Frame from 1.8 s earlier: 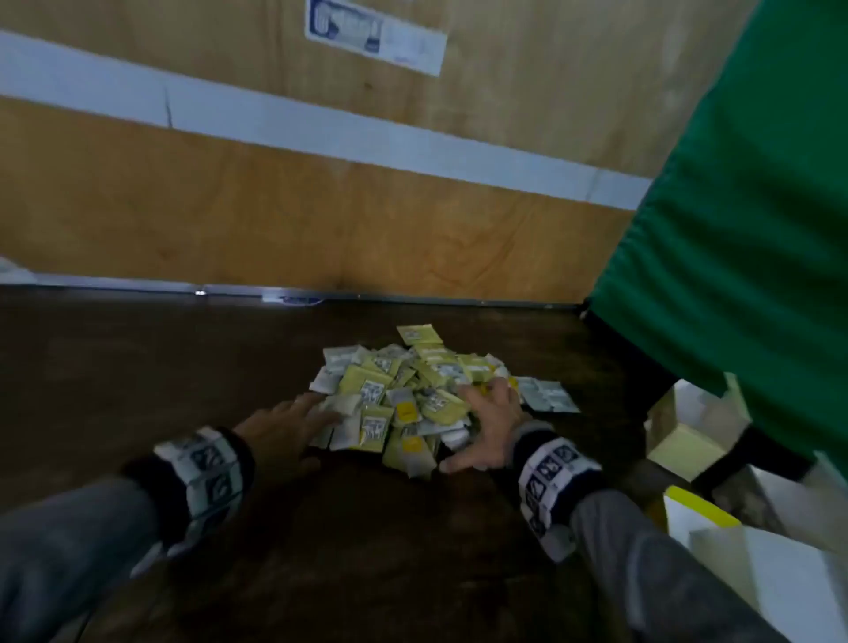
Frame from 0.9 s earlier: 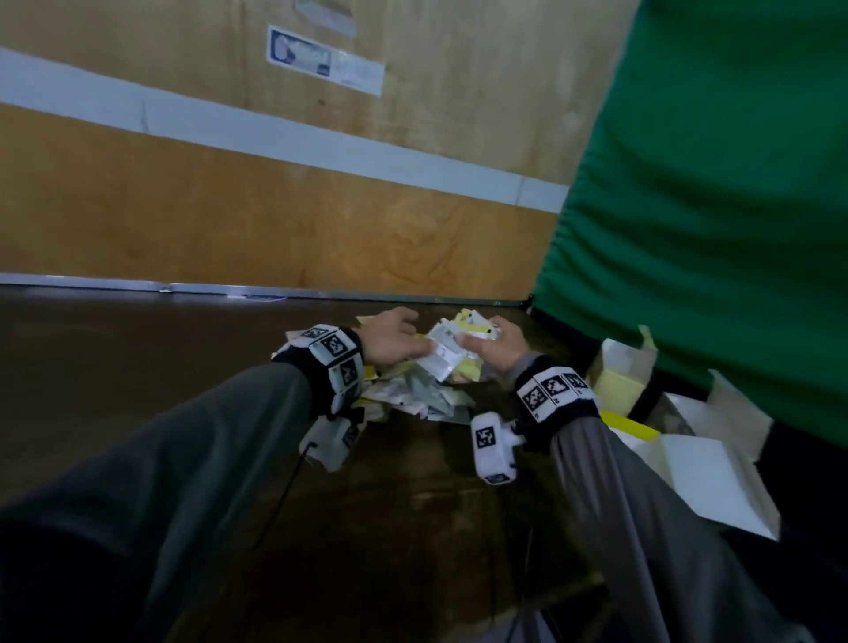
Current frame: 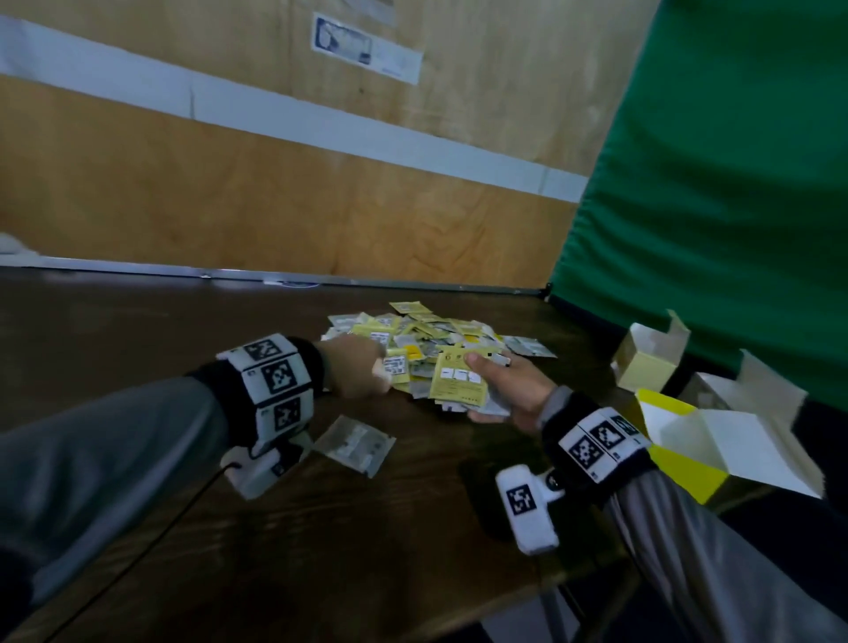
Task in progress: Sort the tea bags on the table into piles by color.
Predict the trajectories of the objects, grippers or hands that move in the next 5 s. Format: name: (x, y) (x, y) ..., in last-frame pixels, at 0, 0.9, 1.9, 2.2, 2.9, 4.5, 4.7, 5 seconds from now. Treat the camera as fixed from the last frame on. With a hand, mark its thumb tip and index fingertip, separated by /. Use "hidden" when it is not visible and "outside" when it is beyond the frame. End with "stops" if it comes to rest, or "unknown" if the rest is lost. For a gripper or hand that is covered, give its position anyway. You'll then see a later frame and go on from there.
bunch of yellow and silver tea sachets: (464, 381) (469, 419) (492, 392) (500, 395) (314, 457) (290, 463) (290, 463) hidden
yellow tea sachet: hidden hidden (463, 399) (438, 442) (413, 516) stops
silver tea sachet: hidden hidden hidden hidden hidden hidden (471, 378) (531, 351)
left hand: (392, 386)/(382, 360) (436, 432)/(422, 390) (455, 399)/(436, 367) (441, 426)/(441, 410) (332, 435)/(362, 402) unknown
right hand: (463, 358)/(477, 358) (472, 391)/(467, 405) (508, 386)/(506, 382) (512, 385)/(509, 388) (439, 419)/(448, 424) (478, 403)/(478, 359) (484, 388)/(477, 364) (510, 364)/(506, 365)

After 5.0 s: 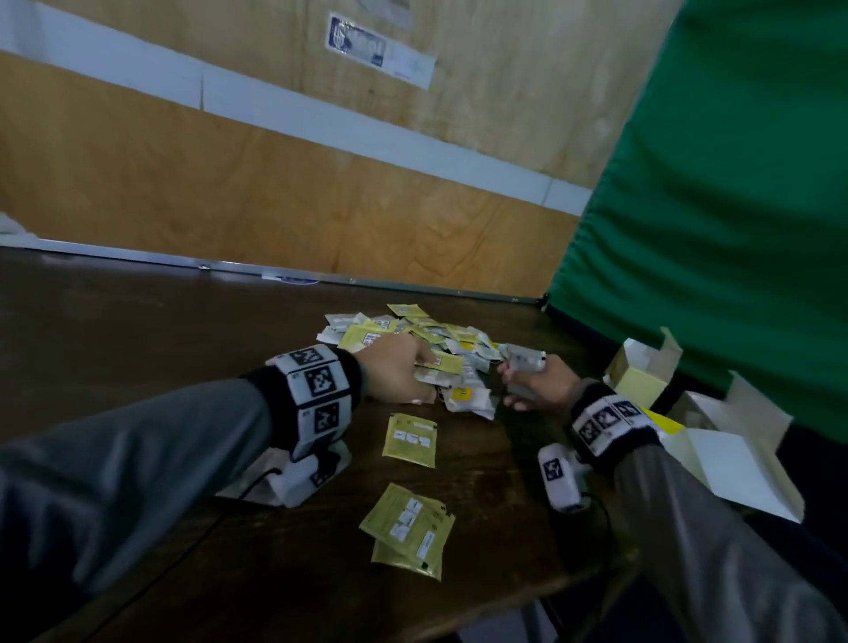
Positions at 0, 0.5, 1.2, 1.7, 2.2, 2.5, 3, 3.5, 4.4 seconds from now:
yellow tea sachet: (411, 439) (411, 439) (411, 439) (406, 453) (402, 467) stops
silver tea sachet: (525, 362) (482, 374) (397, 482) (345, 425) (268, 447) hidden hidden hidden hidden
silver tea sachet: hidden hidden hidden hidden hidden (456, 436) (453, 457) hidden hidden
white tea bag with yellow tag: (468, 398) (468, 398) (468, 398) (468, 398) (458, 398) (482, 382) (548, 437) (545, 439) (538, 442)
bunch of silver tea sachets: hidden hidden hidden hidden hidden hidden hidden (418, 353) (378, 329)
bunch of silver tea sachets: hidden hidden hidden hidden hidden hidden hidden (447, 379) (470, 340)
left hand: (437, 389)/(436, 357) (478, 363)/(472, 358) (409, 463)/(425, 435) (364, 426)/(358, 405) (338, 424)/(331, 411) (408, 393)/(405, 379) (477, 454)/(451, 425) (414, 371)/(401, 368) (375, 334)/(380, 344)
right hand: (503, 373)/(499, 374) (468, 388)/(463, 379) (508, 434)/(507, 409) (398, 524)/(381, 443) (450, 416)/(455, 376) (483, 390)/(473, 384) (533, 416)/(536, 427) (444, 366)/(464, 372) (468, 348)/(474, 339)

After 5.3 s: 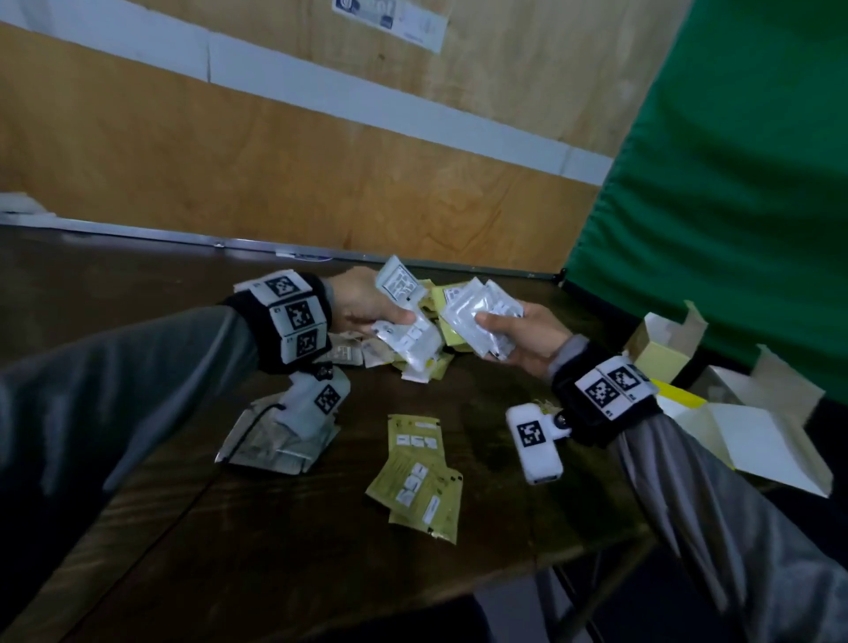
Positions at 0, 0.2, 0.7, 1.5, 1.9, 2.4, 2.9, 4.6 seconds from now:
bunch of silver tea sachets: (407, 318) (377, 310) (407, 324) (297, 414) (305, 410) (305, 410) (305, 410) hidden
bunch of silver tea sachets: (480, 316) (470, 386) (458, 339) hidden hidden hidden hidden hidden
yellow tea sachet with QR code: (448, 318) (434, 407) (419, 433) stops
bunch of white tea packets: hidden hidden hidden hidden (422, 334) (424, 356) (445, 310) (436, 348)
left hand: (414, 318)/(409, 315) (384, 307)/(373, 307) (413, 307)/(410, 319) (342, 390)/(286, 391) (384, 365)/(370, 306) (371, 343)/(366, 330) (401, 287)/(409, 289) (370, 317)/(368, 297)
right hand: (473, 322)/(471, 312) (470, 391)/(464, 386) (460, 332)/(453, 330) (397, 388)/(384, 330) (425, 356)/(416, 320) (431, 380)/(432, 370) (452, 310)/(442, 312) (437, 358)/(446, 346)

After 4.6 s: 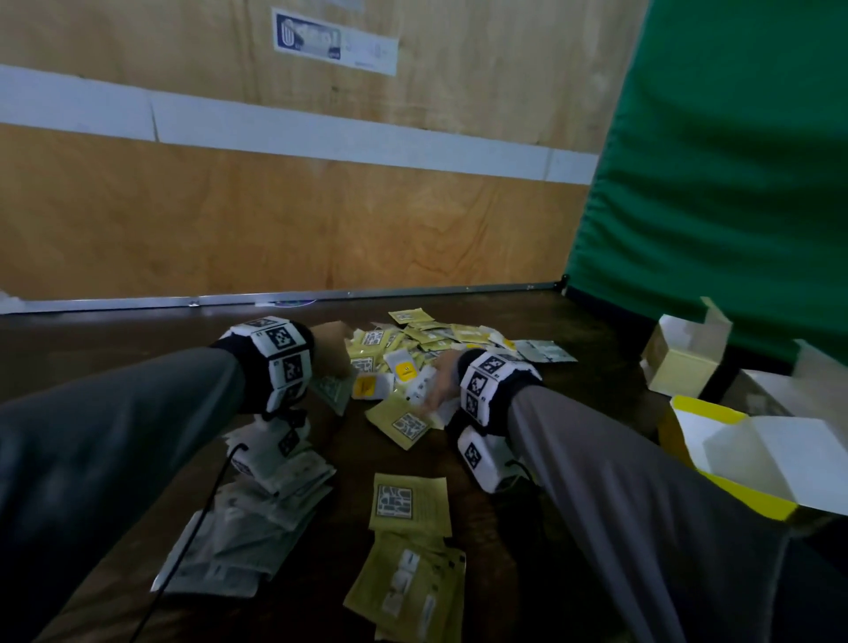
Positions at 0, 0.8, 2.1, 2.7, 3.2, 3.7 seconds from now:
bunch of white tea packets: (427, 391) (504, 376) (271, 490) hidden hidden hidden
yellow tea sachet with QR code: (400, 420) (434, 451) (481, 546) stops
bunch of white tea bags with yellow tags: hidden hidden (371, 380) (386, 372) (437, 327) (576, 417)
left hand: (349, 368)/(347, 343) (434, 445)/(406, 456) (311, 413)/(304, 399) (361, 394)/(348, 379) (413, 331)/(413, 324) (401, 402)/(406, 334)
right hand: (428, 403)/(440, 386) (497, 377)/(493, 375) (398, 455)/(390, 435) (391, 377)/(411, 374) (428, 329)/(430, 331) (548, 430)/(558, 401)

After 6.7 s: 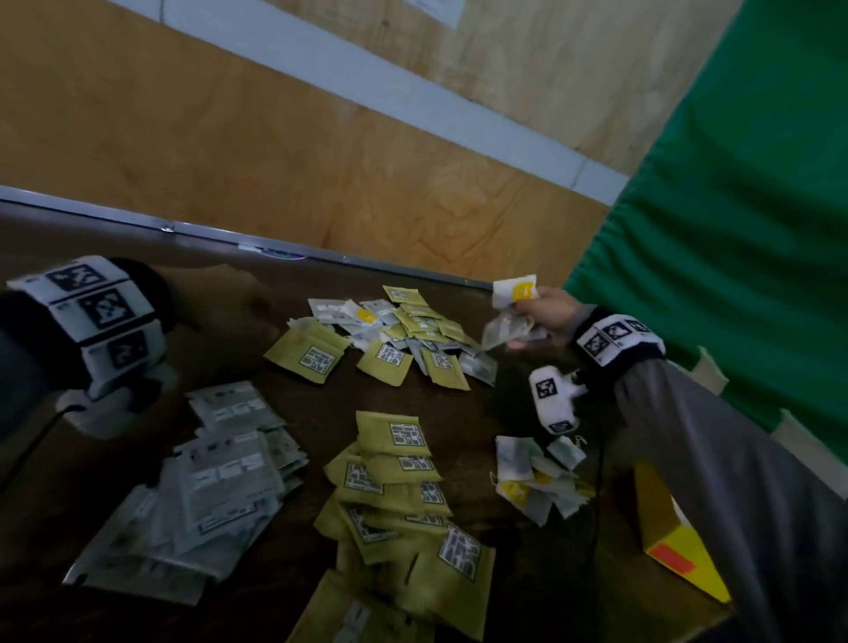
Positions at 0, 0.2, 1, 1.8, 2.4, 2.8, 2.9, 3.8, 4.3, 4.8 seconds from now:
bunch of tagged tea bags and sachets: (513, 312) (497, 312) (503, 387) (572, 443) (539, 454) stops
silver tea sachet: hidden hidden (407, 379) (394, 359) (399, 369) (396, 374) (382, 364) (235, 416) hidden hidden
pair of silver tea sachets: hidden hidden hidden hidden (544, 354) (423, 397) (405, 391) hidden hidden hidden
silver tea sachet: hidden hidden hidden hidden hidden hidden hidden (410, 351) (397, 313) (266, 259)
left hand: (281, 340)/(277, 328) (346, 306)/(345, 298) (404, 367)/(403, 363) (393, 343)/(398, 336) (392, 353)/(402, 339) (425, 368)/(429, 353) (397, 369)/(398, 321) (288, 295)/(296, 279) (301, 300)/(305, 286) (281, 271)/(284, 259)
right hand: (511, 315)/(506, 310) (489, 314)/(483, 312) (486, 376)/(473, 381) (575, 417)/(582, 423) (544, 359)/(538, 345) (431, 368)/(442, 364) (432, 359)/(433, 360) (420, 377)/(430, 361) (412, 319)/(423, 310) (308, 295)/(306, 290)

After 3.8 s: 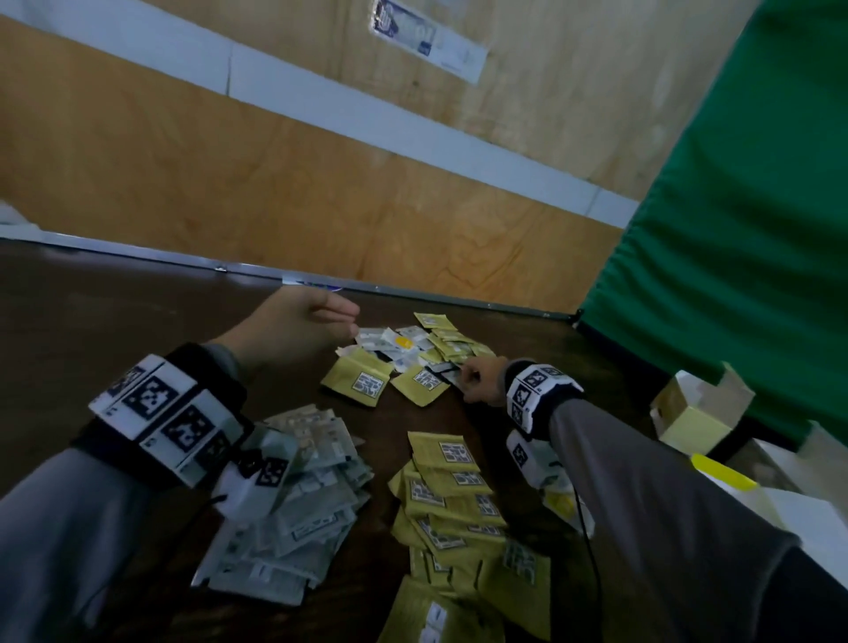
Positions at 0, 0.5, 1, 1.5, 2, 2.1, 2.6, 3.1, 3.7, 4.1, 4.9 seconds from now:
silver tea sachet: (450, 374) (442, 339) (341, 298) (328, 439) (328, 439) (328, 439) (328, 439) (328, 439) (328, 439) (328, 439) hidden
yellow tea sachet: hidden hidden (370, 337) (401, 330) (333, 306) (334, 310) (348, 318) (347, 311) (460, 447) (462, 456) hidden
yellow tea sachet with QR code: (358, 375) (358, 375) (358, 375) (358, 375) (353, 378) (354, 374) (416, 386) (407, 341) hidden hidden hidden
yellow tea sachet with QR code: (420, 384) (420, 384) (420, 384) (420, 384) (420, 384) (420, 384) (433, 357) (451, 320) (459, 412) hidden hidden
left hand: (354, 328)/(358, 313) (366, 332)/(364, 319) (349, 307)/(349, 296) (352, 367)/(325, 367) (330, 303)/(327, 311) (333, 305)/(330, 314) (345, 316)/(341, 320) (326, 295)/(327, 293) (391, 350)/(395, 345) (377, 328)/(381, 322) (493, 370)/(474, 327)
right hand: (461, 398)/(468, 382) (456, 345)/(463, 336) (372, 327)/(370, 323) (424, 327)/(419, 331) (349, 394)/(374, 350) (348, 390)/(364, 348) (402, 395)/(432, 363) (426, 327)/(421, 321) (452, 405)/(444, 388) (494, 417)/(488, 406) (578, 594)/(563, 547)

